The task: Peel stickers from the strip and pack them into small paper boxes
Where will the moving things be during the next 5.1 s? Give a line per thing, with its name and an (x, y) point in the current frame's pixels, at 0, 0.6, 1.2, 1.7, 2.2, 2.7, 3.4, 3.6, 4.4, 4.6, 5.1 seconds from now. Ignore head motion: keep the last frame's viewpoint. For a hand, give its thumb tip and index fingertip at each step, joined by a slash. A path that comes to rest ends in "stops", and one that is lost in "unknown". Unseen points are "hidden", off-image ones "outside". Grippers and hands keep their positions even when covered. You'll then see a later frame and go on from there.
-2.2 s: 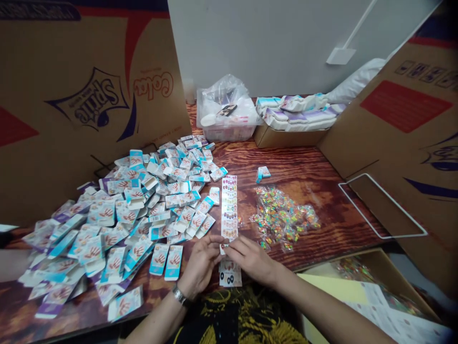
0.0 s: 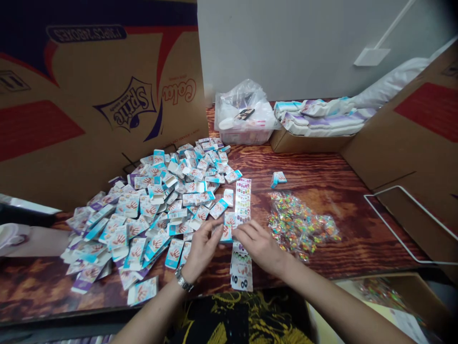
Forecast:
small blue and white paper box: (226, 233) (226, 242) (231, 233) (233, 236) (235, 233) (234, 231) (233, 232) stops
left hand: (225, 227)/(226, 221) (229, 252)/(230, 232) (221, 242)/(229, 226) (223, 243)/(231, 226) (224, 246)/(234, 229) (227, 242)/(233, 229) (227, 243)/(232, 225) (227, 242)/(227, 220) stops
right hand: (238, 236)/(233, 234) (240, 256)/(233, 256) (240, 235)/(235, 229) (238, 234)/(237, 238) (239, 234)/(235, 223) (243, 233)/(239, 227) (235, 232)/(232, 225) (236, 233)/(230, 229) (240, 240)/(237, 221) (238, 243)/(235, 225) (238, 241)/(235, 221)

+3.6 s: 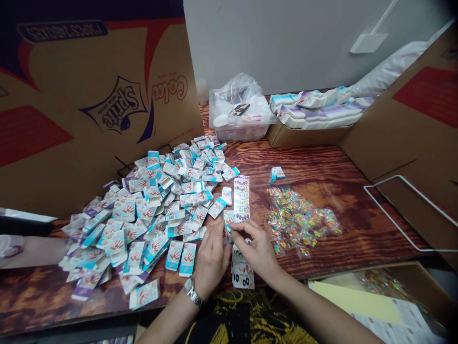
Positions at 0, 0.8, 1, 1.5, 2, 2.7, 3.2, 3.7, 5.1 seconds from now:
small blue and white paper box: (229, 232) (232, 233) (231, 234) (229, 235) (228, 237) (229, 236) (230, 236) (230, 238) (276, 186)
right hand: (234, 233)/(228, 230) (239, 240)/(235, 221) (237, 243)/(233, 225) (236, 241)/(232, 221) (238, 241)/(228, 233) (240, 243)/(228, 233) (240, 246)/(228, 238) (240, 247)/(229, 237) (259, 200)/(263, 188)

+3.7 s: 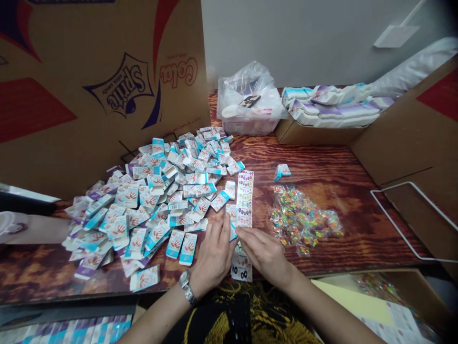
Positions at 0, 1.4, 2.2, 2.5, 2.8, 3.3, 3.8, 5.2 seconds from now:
small blue and white paper box: (233, 231) (284, 182) stops
small blue and white paper box: (231, 212) (231, 212) (223, 216) stops
colorful nail sticker strip: hidden (243, 222) (243, 224) (243, 228) (237, 251) (233, 238) (242, 245) (263, 203)
left hand: (233, 239)/(232, 213) (228, 234)/(233, 219) (228, 236)/(228, 222) (237, 234)/(245, 241) (235, 221)/(242, 219) (241, 245)/(241, 233) (236, 237)/(242, 237) (220, 234)/(220, 226)
right hand: (244, 241)/(233, 231) (264, 196)/(268, 185) (241, 220)/(238, 207) (247, 216)/(241, 212) (254, 278)/(240, 278) (244, 248)/(230, 239) (239, 247)/(234, 239) (263, 206)/(256, 201)

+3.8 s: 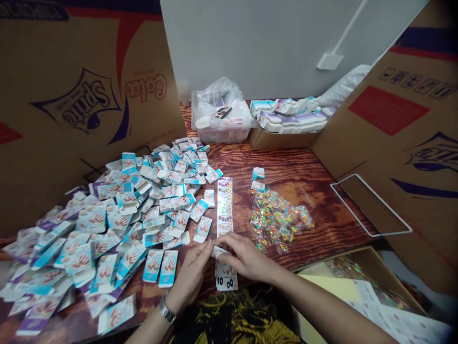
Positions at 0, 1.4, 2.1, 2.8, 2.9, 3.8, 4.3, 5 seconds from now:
small blue and white paper box: (203, 229) (202, 228) (208, 245) (212, 248) (211, 248) (210, 257) (209, 250) (206, 247)
small blue and white paper box: (199, 209) (199, 209) (199, 219) stops
colorful nail sticker strip: (220, 253) (241, 207) (240, 215) (268, 291) (274, 305) (239, 268) (215, 241) hidden
left hand: (214, 245)/(222, 245) (200, 246)/(201, 237) (202, 238)/(215, 227) (210, 259)/(213, 235) (209, 259)/(211, 238) (211, 267)/(216, 240) (212, 260)/(213, 234) (208, 254)/(208, 231)
right hand: (219, 255)/(213, 248) (243, 210)/(236, 206) (243, 214)/(242, 214) (287, 311)/(278, 311) (283, 303)/(275, 302) (228, 261)/(223, 263) (222, 242)/(216, 238) (221, 249)/(213, 243)

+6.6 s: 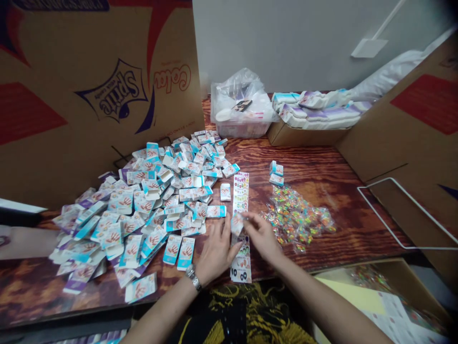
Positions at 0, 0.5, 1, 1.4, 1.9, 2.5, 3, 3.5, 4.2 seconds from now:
small blue and white paper box: (238, 224) (266, 182) stops
small blue and white paper box: (216, 211) (216, 211) (216, 211) (216, 211) (216, 211) (216, 211) (219, 208) (225, 215) (225, 247)
colorful nail sticker strip: hidden (241, 226) (237, 220) (241, 238) (231, 239) (261, 224) (264, 217) (264, 218) hidden
left hand: (237, 241)/(230, 214) (235, 253)/(238, 239) (233, 235)/(246, 242) (238, 241)/(244, 241) (234, 253)/(235, 243) (232, 239)/(233, 233) (218, 214)/(222, 204) (223, 225)/(229, 207) (221, 232)/(231, 238)
right hand: (244, 218)/(241, 213) (240, 225)/(236, 204) (246, 232)/(236, 228) (249, 234)/(239, 232) (237, 254)/(226, 247) (260, 227)/(258, 227) (267, 217)/(264, 215) (266, 219)/(262, 216) (249, 239)/(238, 239)

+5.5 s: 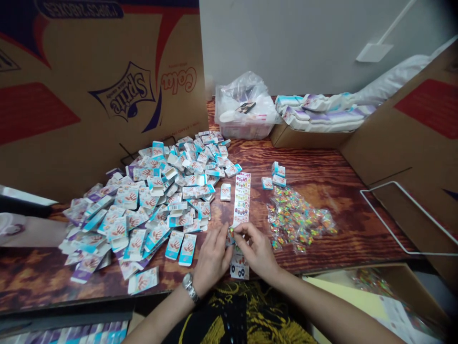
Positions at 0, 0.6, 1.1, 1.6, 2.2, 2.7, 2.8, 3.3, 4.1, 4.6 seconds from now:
small blue and white paper box: (230, 238) (231, 235) (232, 237) (231, 236) (232, 236) (284, 190) (295, 188) stops
left hand: (228, 245)/(230, 223) (227, 246)/(231, 223) (230, 244)/(235, 230) (227, 244)/(231, 225) (227, 240)/(223, 217) (240, 252)/(243, 234) (242, 255)/(243, 237) (241, 252)/(241, 234) (241, 253)/(245, 241) (248, 248)/(253, 258)
right hand: (238, 235)/(235, 234) (237, 247)/(231, 238) (242, 239)/(233, 231) (237, 233)/(233, 229) (236, 241)/(230, 223) (285, 189)/(284, 182) (271, 191)/(272, 180) (241, 219)/(236, 210) (240, 218)/(237, 215) (249, 215)/(245, 214)

